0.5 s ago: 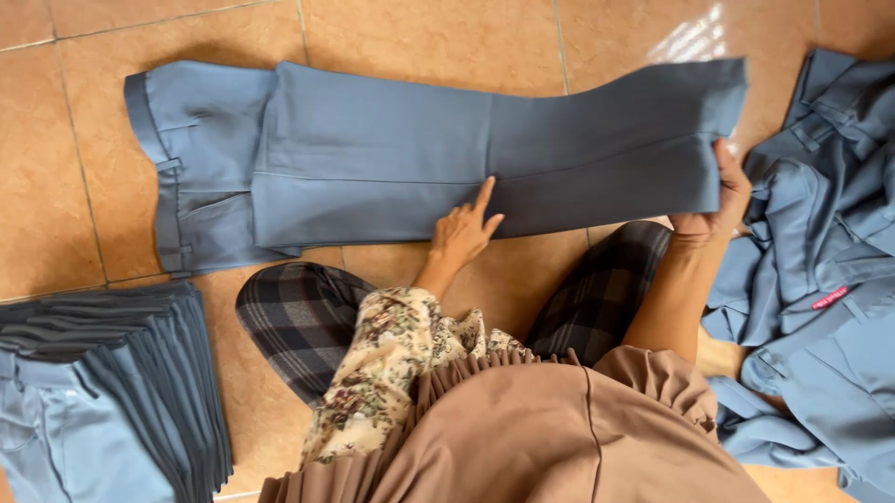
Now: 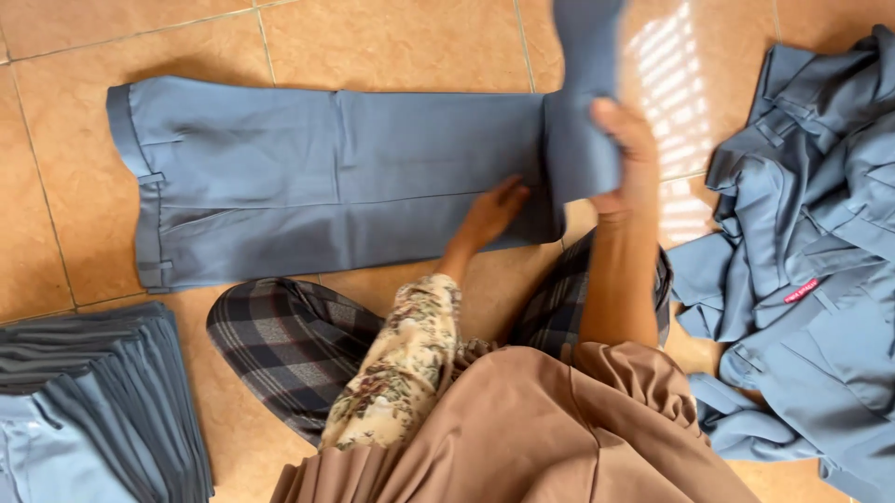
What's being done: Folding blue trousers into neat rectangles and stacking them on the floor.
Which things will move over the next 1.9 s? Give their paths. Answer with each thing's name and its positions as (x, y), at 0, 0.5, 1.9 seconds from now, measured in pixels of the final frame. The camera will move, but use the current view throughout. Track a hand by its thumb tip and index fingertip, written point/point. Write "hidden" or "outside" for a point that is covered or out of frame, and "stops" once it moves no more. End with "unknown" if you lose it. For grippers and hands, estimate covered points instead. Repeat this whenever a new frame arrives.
blue trousers: (378, 179) (340, 179) (326, 182)
left hand: (516, 194)/(515, 181) (363, 201)/(350, 194) (401, 195)/(382, 170)
right hand: (600, 114)/(591, 93) (414, 184)/(416, 165) (504, 121)/(521, 93)

